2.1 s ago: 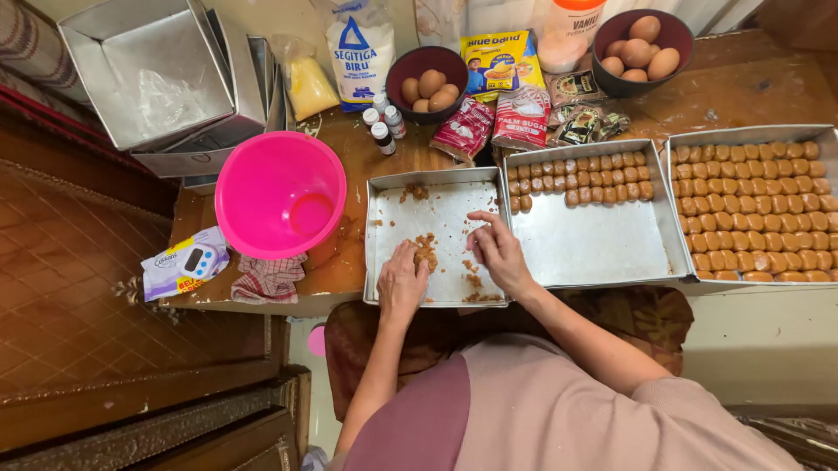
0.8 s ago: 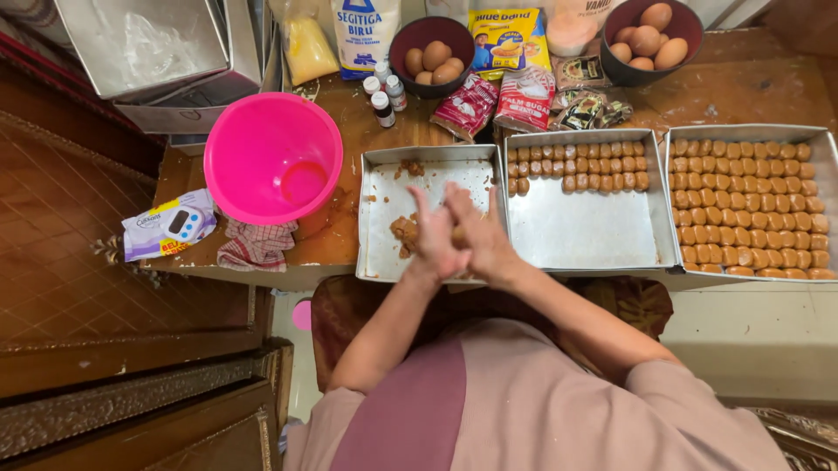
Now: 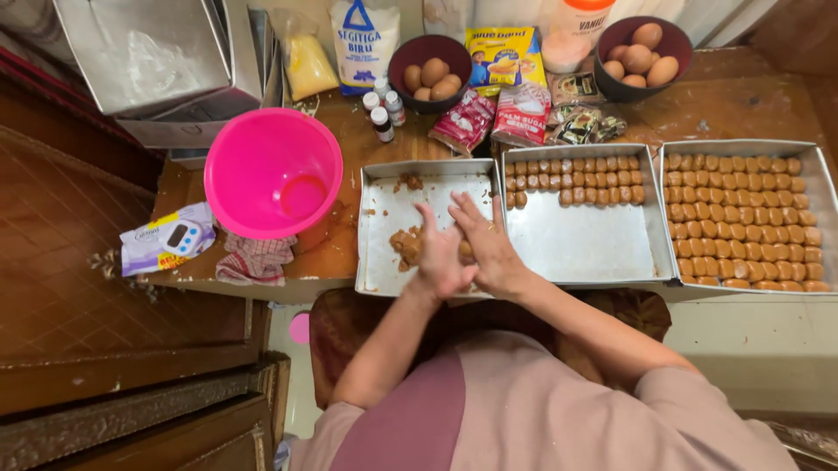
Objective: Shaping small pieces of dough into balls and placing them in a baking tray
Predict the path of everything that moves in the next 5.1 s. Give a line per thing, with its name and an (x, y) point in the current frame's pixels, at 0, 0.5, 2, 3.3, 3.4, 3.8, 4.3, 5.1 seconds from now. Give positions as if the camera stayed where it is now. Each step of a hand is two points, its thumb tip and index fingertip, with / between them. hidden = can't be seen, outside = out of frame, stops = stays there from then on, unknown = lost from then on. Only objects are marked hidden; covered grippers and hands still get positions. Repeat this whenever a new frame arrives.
small brown dough ball: (466, 250) hidden hidden hidden hidden (476, 252) (485, 250) hidden
left hand: (417, 209)/(479, 207) (426, 194)/(501, 193) (444, 184)/(519, 191) (402, 197)/(484, 201) (443, 208)/(517, 223) (427, 209)/(496, 220) (440, 210)/(513, 214) (397, 195)/(468, 189)
right hand: (467, 287)/(450, 208) (451, 276)/(437, 188) (467, 244)/(465, 163) (462, 310)/(459, 223) (462, 284)/(457, 206) (476, 301)/(470, 210) (478, 284)/(478, 203) (463, 326)/(454, 248)

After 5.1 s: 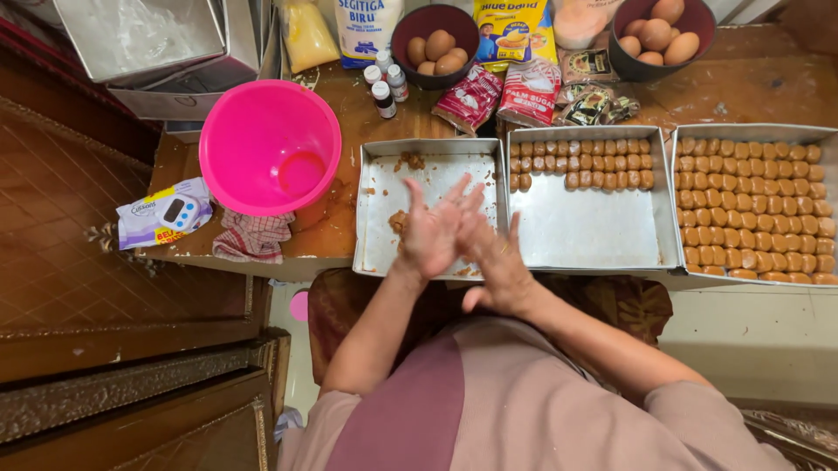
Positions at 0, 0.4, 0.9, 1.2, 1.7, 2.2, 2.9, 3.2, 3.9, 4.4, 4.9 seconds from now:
left hand: (397, 178)/(472, 173) (385, 174)/(463, 156) (401, 181)/(480, 173) (404, 175)/(479, 164) (404, 174)/(475, 166) (419, 188)/(489, 181) (402, 183)/(471, 169) (436, 189)/(491, 184) (422, 180)/(492, 167) (417, 163)/(486, 156) (397, 162)/(471, 144)
right hand: (462, 313)/(456, 233) (452, 335)/(447, 249) (462, 313)/(464, 229) (449, 331)/(441, 249) (465, 333)/(454, 257) (469, 318)/(468, 232) (440, 337)/(431, 245) (453, 289)/(457, 203) (450, 273)/(459, 179) (437, 309)/(438, 212) (458, 321)/(452, 240)

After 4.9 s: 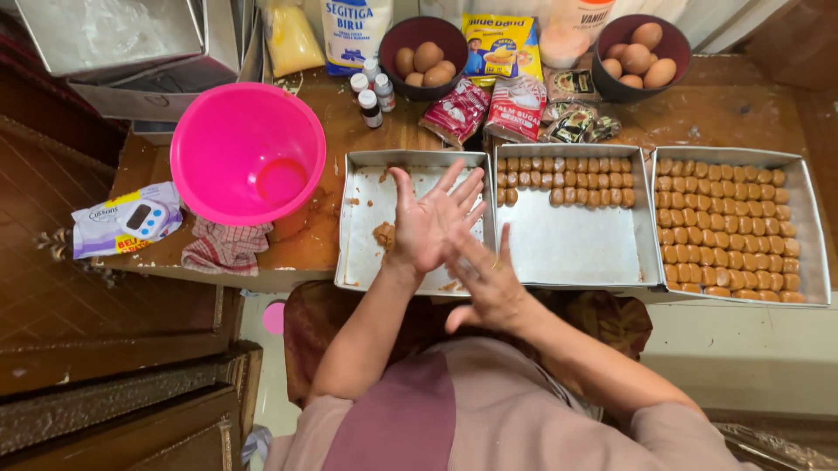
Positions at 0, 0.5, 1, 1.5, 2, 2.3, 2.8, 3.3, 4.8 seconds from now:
left hand: (386, 169)/(462, 155) (425, 181)/(501, 184) (427, 172)/(501, 171) (402, 157)/(484, 153) (430, 163)/(512, 174) (401, 157)/(480, 156) (442, 186)/(507, 196) (428, 175)/(492, 172) (506, 220)/(509, 200)
right hand: (447, 335)/(442, 252) (461, 277)/(477, 188) (440, 304)/(441, 207) (454, 332)/(441, 248) (477, 280)/(485, 182) (462, 325)/(458, 244) (469, 281)/(479, 202) (475, 239)/(479, 205) (487, 218)/(490, 202)

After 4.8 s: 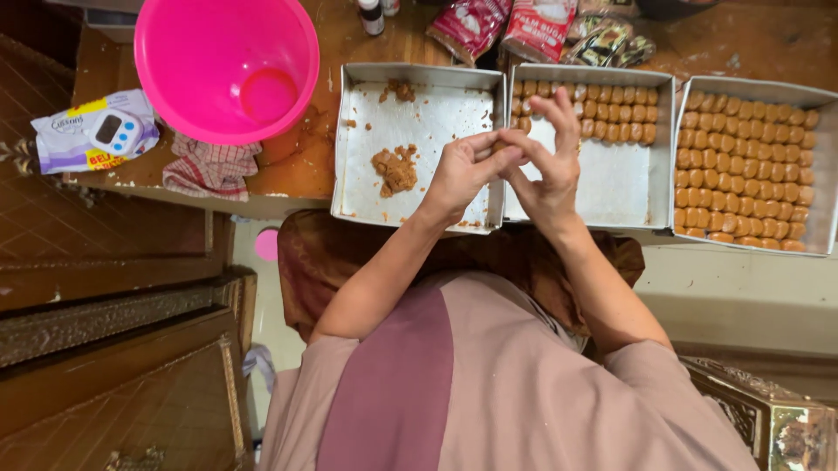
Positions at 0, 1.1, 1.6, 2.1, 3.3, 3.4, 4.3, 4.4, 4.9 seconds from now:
small brown dough ball: (500, 149) (520, 149) (509, 146) (512, 144) (511, 151) (512, 145) (495, 157) (496, 154) (515, 147)
left hand: (518, 153)/(523, 131) (514, 142)/(518, 132) (516, 148)/(523, 129) (500, 141)/(515, 131) (495, 139)/(516, 140) (485, 126)/(507, 132) (502, 152)/(502, 139) (502, 156)/(503, 134) (518, 150)/(522, 129)
right hand: (499, 150)/(504, 131) (506, 152)/(517, 129) (505, 151)/(513, 133) (508, 144)/(509, 130) (505, 157)/(511, 139) (501, 153)/(511, 131) (486, 164)/(492, 138) (489, 163)/(497, 132) (508, 148)/(512, 130)

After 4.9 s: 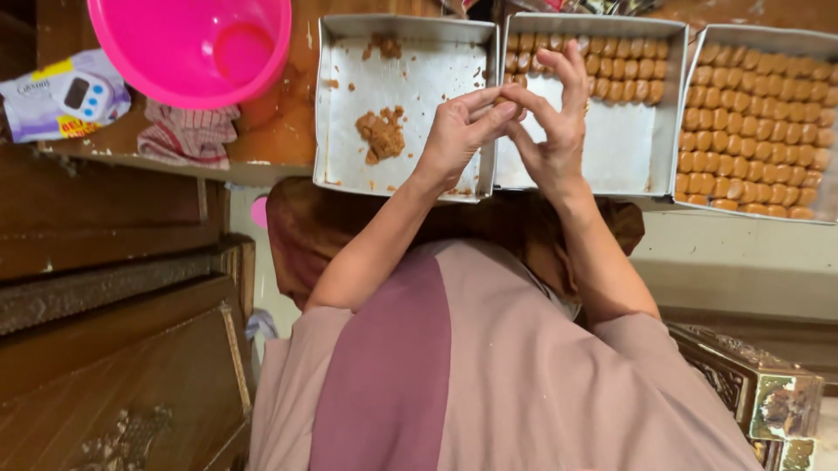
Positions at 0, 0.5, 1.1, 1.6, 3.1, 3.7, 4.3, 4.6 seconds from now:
small brown dough ball: (511, 106) (507, 105) (496, 92) (508, 102) (491, 93) (508, 104) (505, 123) (489, 126)
left hand: (514, 109)/(520, 86) (495, 104)/(510, 93) (487, 95)/(495, 77) (493, 94)/(515, 99) (490, 96)/(497, 76) (504, 102)/(512, 85) (504, 122)/(507, 107) (492, 118)/(497, 109)
right hand: (503, 107)/(507, 86) (499, 108)/(498, 90) (490, 129)/(504, 73) (493, 106)/(501, 91) (486, 105)/(494, 74) (497, 109)/(509, 90) (493, 132)/(502, 107) (479, 135)/(486, 110)

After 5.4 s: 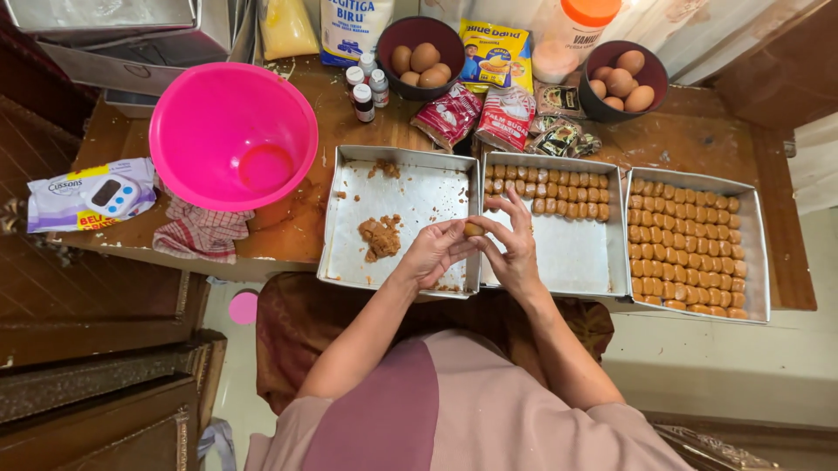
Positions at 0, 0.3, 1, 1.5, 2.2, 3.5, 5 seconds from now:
small brown dough ball: (473, 229) (474, 229) (478, 237) (481, 228) (482, 229) (472, 233) (518, 220)
left hand: (464, 219)/(477, 218) (468, 218)/(482, 222) (483, 231)/(485, 214) (473, 235)/(475, 214) (473, 238)/(478, 218) (467, 234)/(467, 222) (472, 255)/(472, 234)
right hand: (469, 235)/(470, 217) (471, 235)/(473, 219) (471, 245)/(476, 228) (471, 232)/(478, 220) (475, 231)/(483, 216) (469, 239)/(474, 220) (517, 222)/(518, 220)

